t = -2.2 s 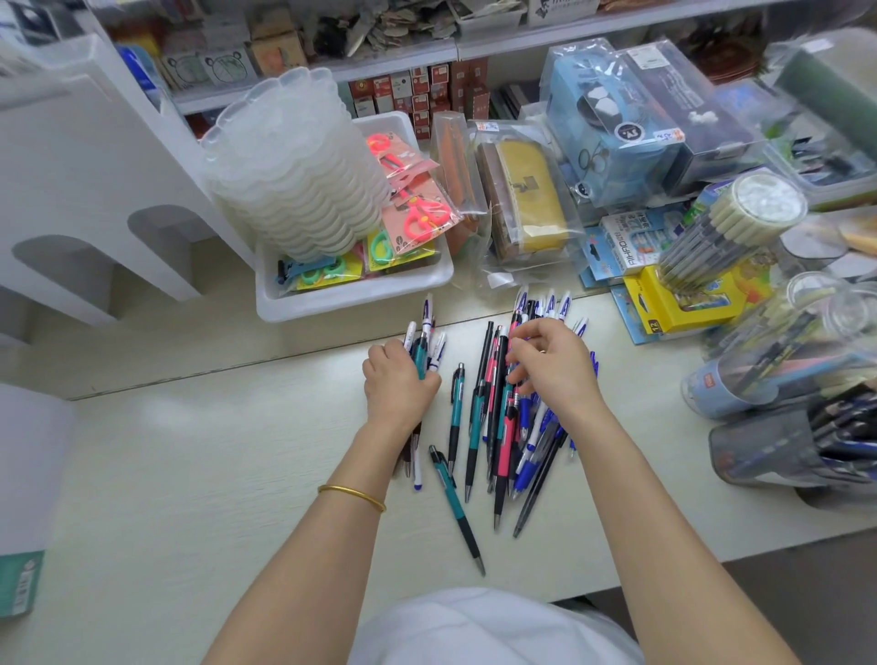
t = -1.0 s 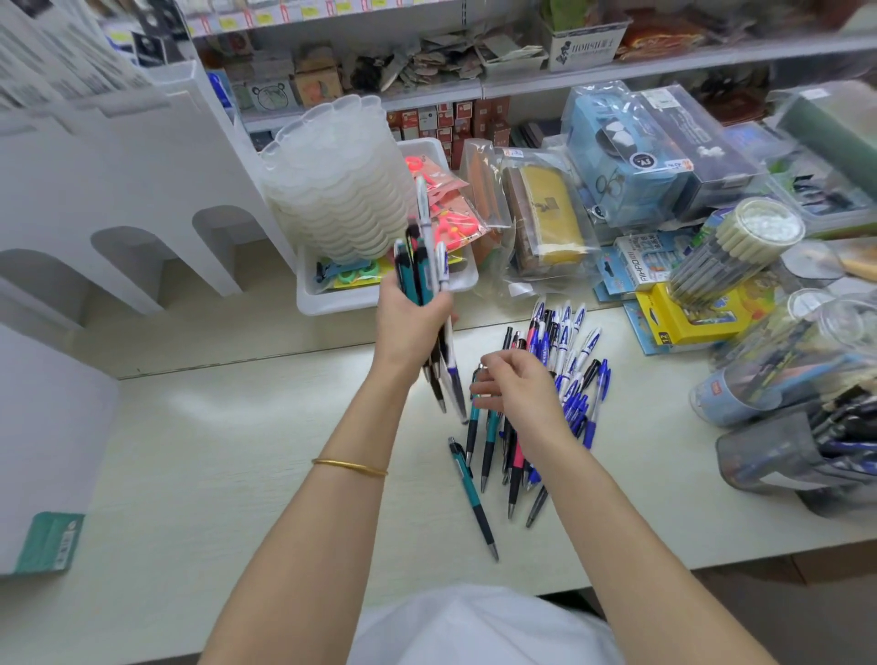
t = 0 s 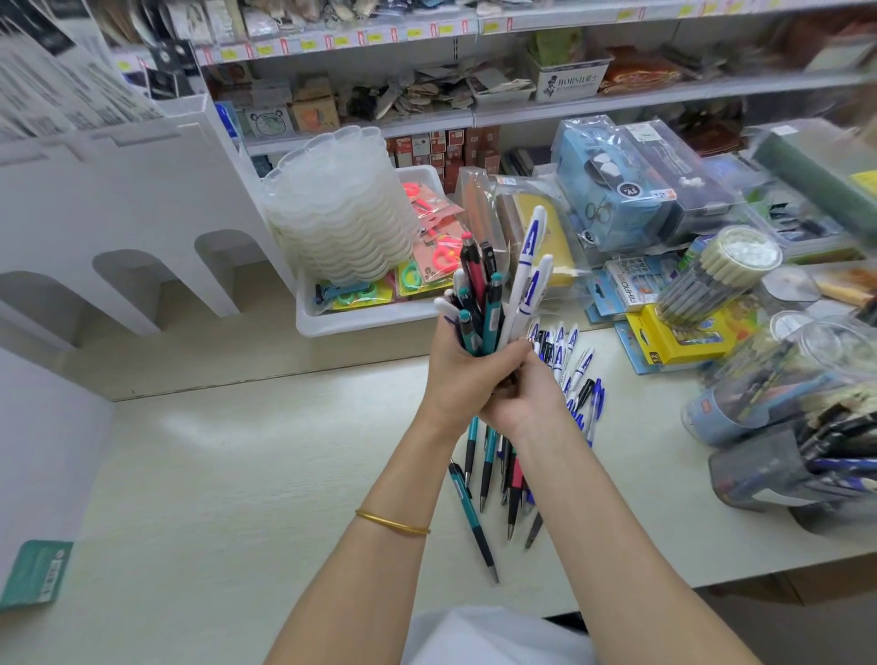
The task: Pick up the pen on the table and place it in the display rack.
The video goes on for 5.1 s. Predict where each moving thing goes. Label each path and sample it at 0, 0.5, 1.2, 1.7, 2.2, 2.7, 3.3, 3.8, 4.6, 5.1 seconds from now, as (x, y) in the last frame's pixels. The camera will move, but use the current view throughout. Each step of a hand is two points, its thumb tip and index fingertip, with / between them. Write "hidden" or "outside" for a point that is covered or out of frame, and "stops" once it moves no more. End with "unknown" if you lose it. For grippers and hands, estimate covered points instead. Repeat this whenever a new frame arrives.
bunch of teal, white and pink pens: (493, 313) (484, 328) (403, 440) (437, 448) (467, 410) (466, 413) (464, 413) (457, 421) (352, 395) outside
teal pen with black grip: (473, 521) (473, 521) (473, 521) (444, 437) hidden hidden hidden hidden hidden hidden
teal pen with black grip: (471, 436) (471, 436) (471, 436) (471, 436) (471, 436) (471, 436) (466, 421) (456, 422) hidden hidden
pair of white pens with blue clips: hidden hidden hidden hidden hidden hidden hidden hidden (360, 375) outside
pink and black pen: hidden hidden hidden hidden hidden hidden hidden hidden (315, 362) outside
left hand: (524, 354)/(499, 315) (506, 369)/(501, 347) (428, 438)/(410, 433) (435, 446)/(422, 443) (479, 425)/(457, 415) (474, 431)/(457, 419) (466, 444)/(443, 419) (472, 443)/(440, 428) (391, 396)/(354, 379) outside
right hand: (487, 332)/(471, 321) (523, 243)/(534, 206) (503, 310)/(488, 312) (527, 364)/(513, 369) (560, 377)/(547, 380) (558, 378)/(547, 386) (553, 379)/(545, 390) (552, 386)/(546, 395) (429, 427)/(407, 448) outside

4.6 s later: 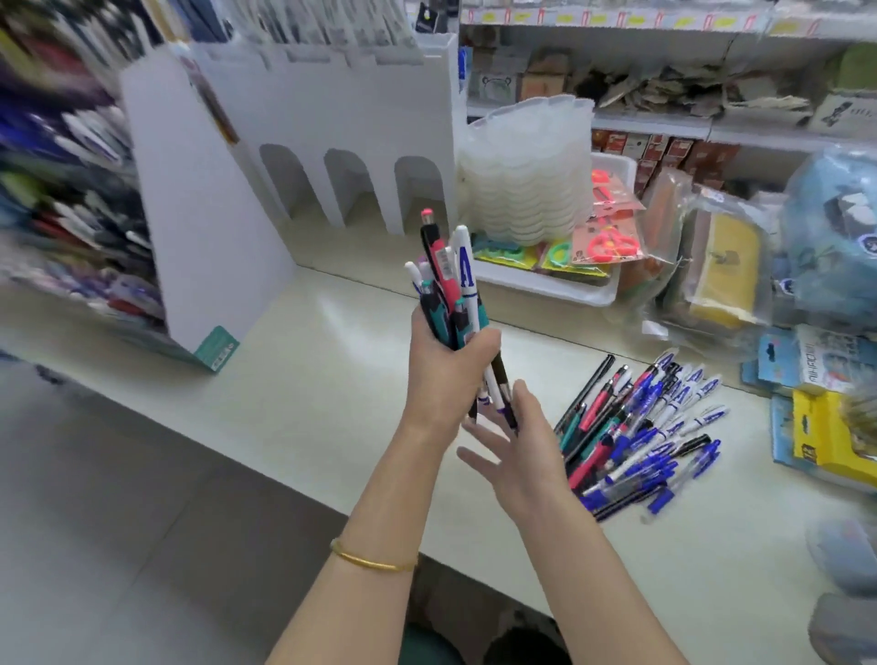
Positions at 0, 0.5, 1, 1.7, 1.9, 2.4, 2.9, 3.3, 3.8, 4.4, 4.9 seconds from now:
bunch of teal, white and pink pens: (459, 315) (176, 281) outside outside outside outside outside outside outside outside outside
pair of white pens with blue clips: (473, 302) (170, 263) outside outside outside outside (30, 218) stops
pink and black pen: (443, 274) (138, 252) outside outside outside outside outside outside outside outside outside
left hand: (491, 331)/(466, 304) (190, 315)/(187, 271) outside outside outside/(1, 205) outside/(18, 239) outside outside (15, 231)/outside outside outside
right hand: (511, 381)/(483, 388) (197, 290)/(169, 270) outside outside outside (26, 181)/(18, 184) outside outside outside outside outside

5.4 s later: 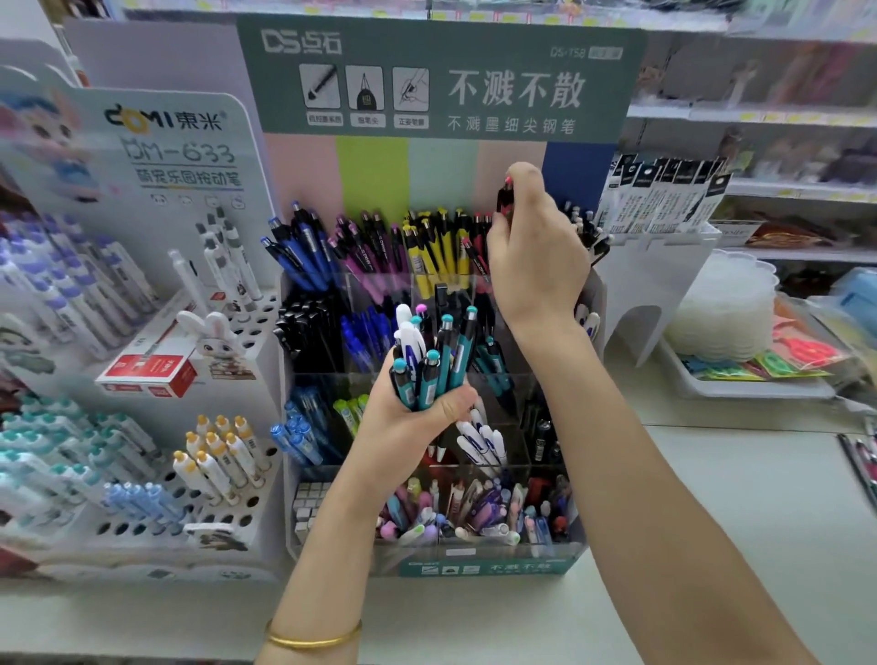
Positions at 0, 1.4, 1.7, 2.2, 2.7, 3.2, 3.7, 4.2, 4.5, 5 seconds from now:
bunch of teal, white and pink pens: (432, 370) (424, 364) (426, 372) (428, 397) (400, 404) (417, 409) (406, 415) (407, 413) (413, 421) (419, 426)
pink and black pen: (504, 219) (507, 238) (506, 258) stops
few teal and black pens: hidden hidden (455, 352) (457, 376) (547, 325) (492, 317) (474, 333) (470, 343) stops
few teal and black pens: hidden hidden hidden hidden hidden hidden hidden (402, 413) (415, 414) (423, 420)
left hand: (470, 388)/(455, 373) (463, 375)/(455, 375) (472, 386)/(465, 386) (480, 409)/(467, 369) (438, 394)/(427, 395) (452, 413)/(455, 393) (456, 415)/(454, 429) (450, 416)/(447, 424) (457, 427)/(460, 419) (458, 427)/(461, 418)
right hand: (508, 207)/(518, 170) (490, 270)/(500, 266) (489, 273)/(479, 279) (450, 360)/(456, 366) (577, 279)/(576, 282) (485, 304)/(495, 294) (490, 336)/(488, 312) (426, 382)/(404, 339) (425, 390)/(434, 374) (407, 376)/(401, 368)

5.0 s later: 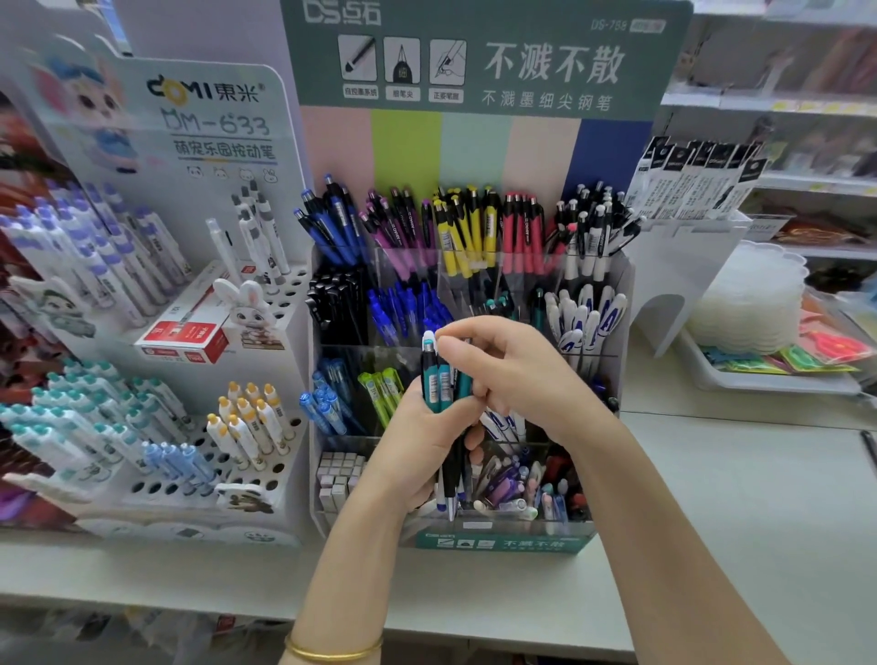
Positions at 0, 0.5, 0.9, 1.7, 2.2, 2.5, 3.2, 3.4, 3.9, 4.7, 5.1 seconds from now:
bunch of teal, white and pink pens: (445, 398) (446, 388) (444, 358) (447, 368) (455, 368) (446, 375) (409, 401) (364, 392) (312, 409) (351, 360) (359, 346)
few teal and black pens: (449, 391) (468, 408) (474, 402) (580, 288) (510, 303) (499, 311) (514, 319) (519, 322) (530, 328) stops
slim black pen: hidden hidden hidden hidden (470, 357) (463, 357) (466, 374) (454, 292) (348, 294) (336, 307) (336, 307)
purple and black pen: hidden hidden hidden hidden (459, 334) (450, 335) (422, 369) (373, 367) (330, 382) (428, 220) (404, 214)
white and black pen: hidden hidden hidden hidden (441, 347) (431, 348) (403, 383) (351, 374) (295, 407) (340, 354) (346, 344)
left hand: (483, 400)/(486, 390) (500, 409)/(484, 383) (457, 343)/(488, 351) (464, 345)/(466, 361) (478, 367)/(480, 362) (474, 360)/(481, 351) (434, 393)/(442, 388) (387, 380)/(393, 375) (330, 388)/(347, 363) (370, 334)/(387, 323) (387, 332)/(404, 305)
right hand: (437, 346)/(430, 339) (431, 349)/(448, 345) (458, 332)/(460, 332) (606, 216)/(629, 211) (510, 286)/(526, 292) (519, 311)/(519, 294) (484, 322)/(470, 326) (493, 254)/(480, 244) (346, 302)/(354, 288) (451, 188)/(442, 184) (403, 196)/(409, 174)

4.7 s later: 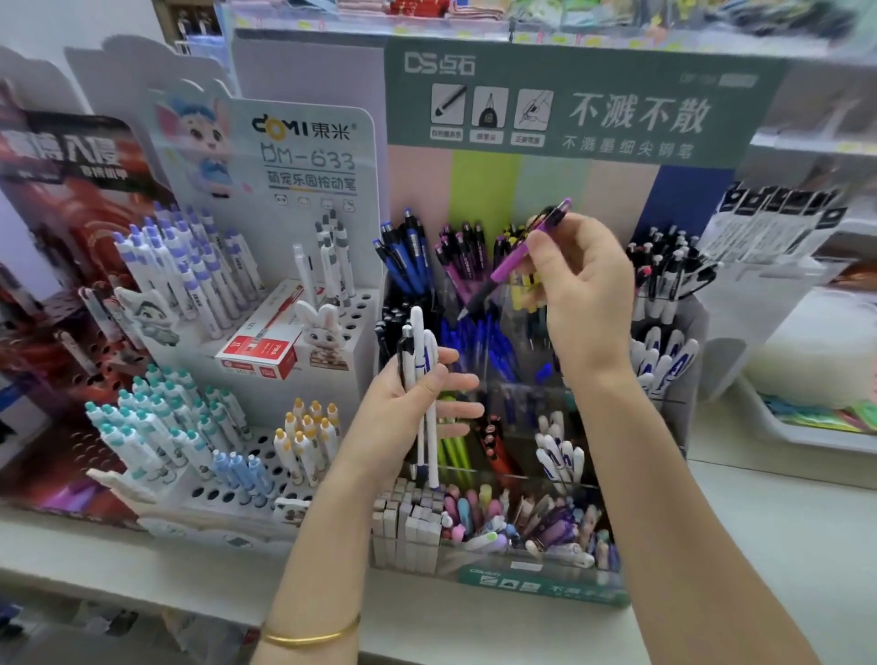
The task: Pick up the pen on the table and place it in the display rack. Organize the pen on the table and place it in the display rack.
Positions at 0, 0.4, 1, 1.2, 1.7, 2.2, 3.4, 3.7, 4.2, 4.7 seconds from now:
bunch of teal, white and pink pens: (421, 388) (431, 375) (420, 384) (418, 386) (496, 383) (567, 376) (675, 403) (594, 436) (572, 454) (572, 454)
purple and black pen: (514, 259) (483, 250) (475, 253) (473, 262) (473, 262) (473, 262) (473, 262) (473, 262) (473, 262) hidden
white and black pen: (410, 381) (419, 372) (405, 384) (402, 382) (509, 377) (738, 250) (666, 289) stops
left hand: (442, 364)/(457, 354) (462, 364)/(476, 338) (445, 384)/(461, 351) (439, 387)/(459, 358) (531, 403)/(520, 393) (586, 361)/(603, 357) (551, 420)/(555, 384) (523, 443)/(536, 415) (536, 476)/(558, 456) outside
right hand: (538, 229)/(531, 226) (483, 232)/(490, 212) (493, 233)/(501, 226) (494, 242)/(501, 232) (494, 381)/(507, 381) (760, 229)/(792, 223) (696, 378)/(693, 380) (587, 424)/(594, 428) (617, 475)/(612, 456) outside

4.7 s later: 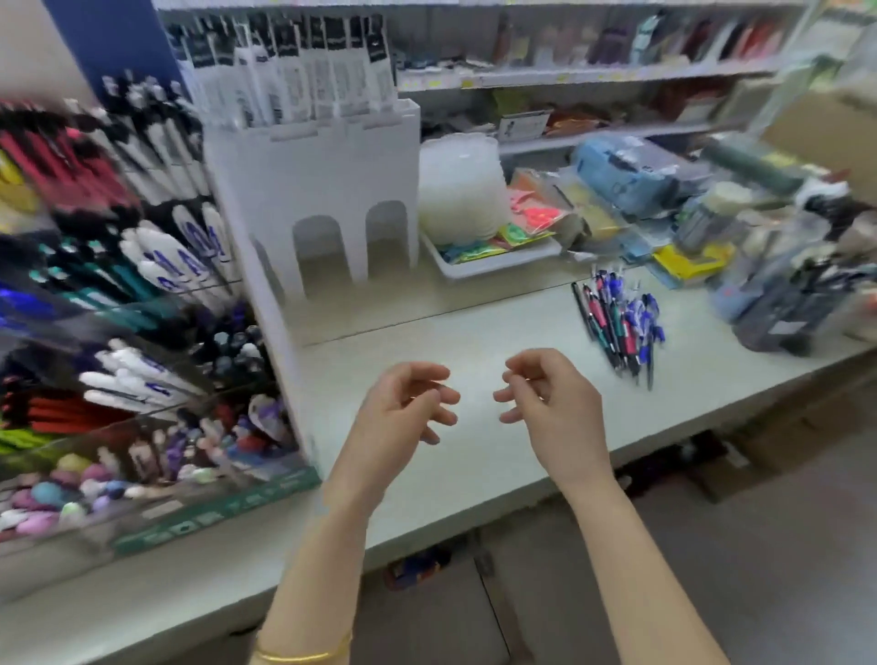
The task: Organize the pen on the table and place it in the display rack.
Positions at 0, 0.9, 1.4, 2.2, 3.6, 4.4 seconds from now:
bunch of blue, pink and black pens: (610, 326) (617, 315) (607, 307) (596, 305) (587, 298) (614, 214)
left hand: (430, 395)/(448, 374) (637, 333)/(598, 312) (623, 298)/(580, 285) (606, 306)/(589, 305) (592, 281)/(594, 282) (632, 205)/(615, 194)
right hand: (514, 373)/(506, 364) (696, 324)/(695, 315) (669, 301)/(665, 294) (648, 292)/(643, 287) (644, 289)/(637, 286) (630, 252)/(623, 260)

